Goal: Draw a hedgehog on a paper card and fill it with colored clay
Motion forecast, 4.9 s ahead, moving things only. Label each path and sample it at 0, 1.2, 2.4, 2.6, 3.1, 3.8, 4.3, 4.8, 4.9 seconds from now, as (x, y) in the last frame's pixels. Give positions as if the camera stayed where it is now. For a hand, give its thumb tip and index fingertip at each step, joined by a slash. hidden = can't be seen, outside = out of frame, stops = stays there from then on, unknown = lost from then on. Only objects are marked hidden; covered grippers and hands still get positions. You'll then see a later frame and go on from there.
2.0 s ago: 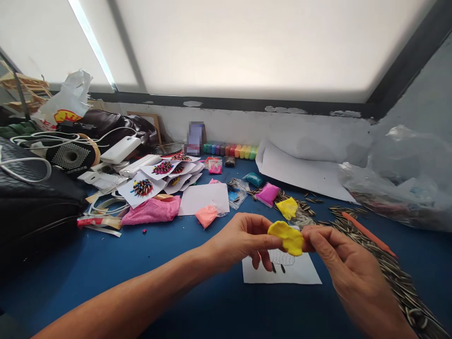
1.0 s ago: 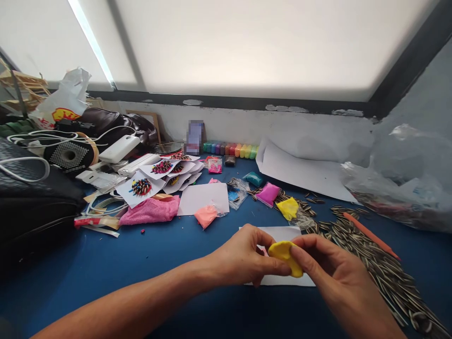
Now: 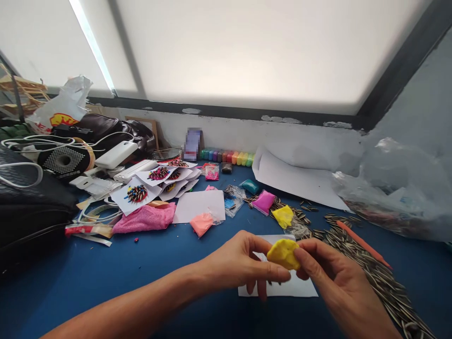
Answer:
flattened piece of yellow clay: (284, 254) (270, 256) (282, 257) (282, 259) (280, 253) (287, 267) (290, 277) stops
left hand: (298, 277)/(290, 278) (284, 242)/(275, 246) (281, 256)/(280, 247) (282, 258)/(278, 257) (279, 244)/(277, 245) (290, 260)/(281, 259) (284, 269)/(286, 273) (288, 273)/(287, 277) (290, 273)/(289, 277)
right hand: (292, 247)/(289, 257) (283, 260)/(275, 235) (285, 251)/(278, 245) (285, 251)/(280, 251) (282, 251)/(282, 256) (282, 251)/(278, 251) (281, 253)/(280, 267) (281, 258)/(275, 260) (282, 256)/(277, 258)

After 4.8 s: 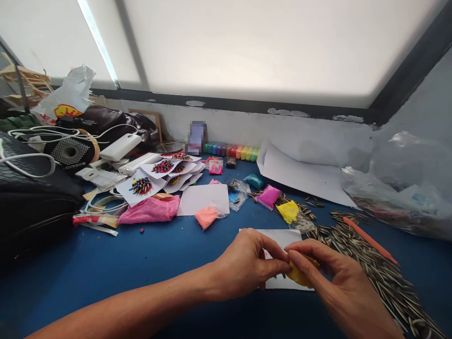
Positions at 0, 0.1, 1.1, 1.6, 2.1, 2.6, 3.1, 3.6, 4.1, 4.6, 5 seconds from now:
flattened piece of yellow clay: (299, 271) (299, 270) (298, 271) (297, 263) (293, 265) (291, 251) (285, 252) (280, 251) (279, 252) (276, 254) (275, 254)
left hand: (295, 268)/(293, 271) (297, 267)/(295, 271) (307, 269)/(293, 276) (305, 267)/(291, 273) (305, 276)/(286, 272) (299, 262)/(285, 259) (247, 227)/(250, 229) (247, 232)/(252, 233) (277, 246)/(278, 250) (258, 235)/(268, 237) (260, 239)/(269, 239)
right hand: (288, 252)/(281, 254) (290, 251)/(283, 252) (289, 250)/(279, 249) (298, 244)/(287, 238) (297, 244)/(293, 256) (300, 239)/(289, 233) (288, 241)/(288, 246) (282, 240)/(287, 248) (281, 244)/(285, 251) stops

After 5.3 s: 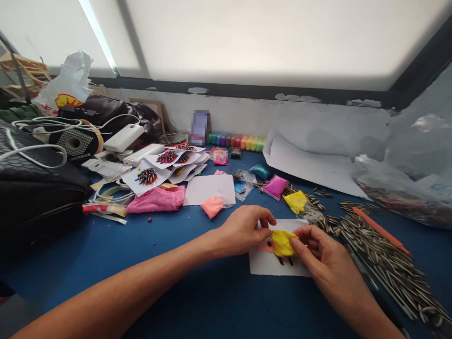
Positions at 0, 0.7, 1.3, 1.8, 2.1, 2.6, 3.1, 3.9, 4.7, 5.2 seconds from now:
left hand: (271, 232)/(276, 229) (283, 246)/(276, 226) (280, 243)/(277, 226) (282, 279)/(298, 227) (280, 280)/(293, 228) (281, 278)/(292, 229) (280, 279)/(292, 230) (280, 279)/(292, 229) (282, 282)/(290, 229) (282, 281)/(292, 233)
right hand: (287, 233)/(289, 239) (291, 237)/(292, 240) (301, 240)/(297, 241) (310, 235)/(297, 235) (312, 261)/(292, 253) (291, 273)/(278, 252) (295, 269)/(282, 249) (306, 270)/(292, 252) (312, 270)/(300, 253) (310, 273)/(296, 253)

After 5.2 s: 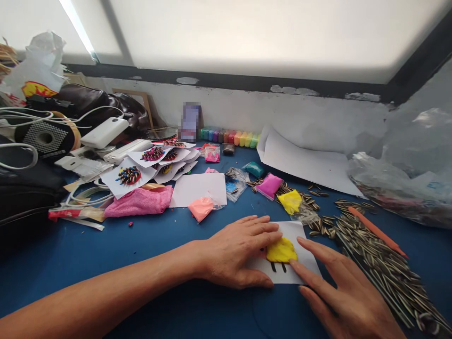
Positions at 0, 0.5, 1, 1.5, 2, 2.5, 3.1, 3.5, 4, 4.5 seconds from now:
left hand: (275, 290)/(286, 237) (274, 291)/(291, 257) unknown
right hand: (305, 280)/(290, 259) (301, 263)/(288, 244) (301, 260)/(287, 243) (299, 261)/(284, 242) (303, 264)/(290, 246) (305, 270)/(293, 250) (305, 271)/(294, 246) (297, 272)/(288, 248) (294, 267)/(284, 242) (300, 266)/(290, 243)

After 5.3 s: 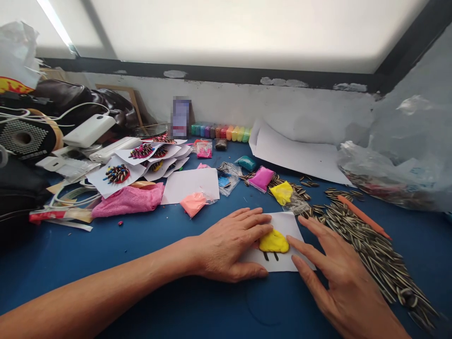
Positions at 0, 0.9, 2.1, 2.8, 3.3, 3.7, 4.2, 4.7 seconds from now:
flattened piece of yellow clay: (273, 242) (273, 241) (269, 240) (265, 239) (265, 241) (266, 239) (268, 240) (271, 242)
left hand: (268, 281)/(277, 231) (268, 281)/(279, 227) (267, 275)/(269, 217) (260, 274)/(266, 220) (258, 274)/(267, 222) (259, 274)/(266, 220) (259, 275)/(264, 221) (258, 277)/(266, 230)
right hand: (295, 256)/(285, 238) (300, 274)/(288, 252) (285, 240)/(269, 230) (274, 232)/(258, 228) (277, 239)/(257, 227) (275, 230)/(257, 225) (278, 234)/(259, 225) (286, 235)/(267, 229)

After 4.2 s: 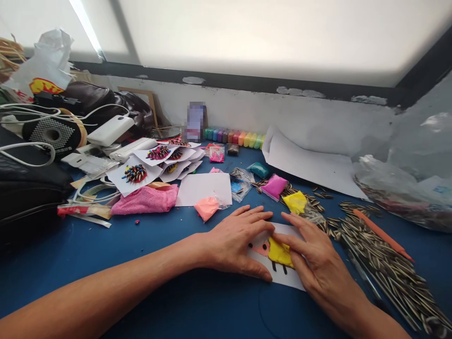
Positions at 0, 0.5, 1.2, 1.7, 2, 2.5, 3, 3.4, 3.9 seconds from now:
right hand: (292, 246)/(272, 235) (300, 248)/(280, 239) (308, 250)/(284, 237) (311, 259)/(280, 239) (305, 266)/(274, 245) (305, 276)/(271, 250) (301, 272)/(270, 250) (302, 264)/(270, 244) (313, 276)/(273, 247)

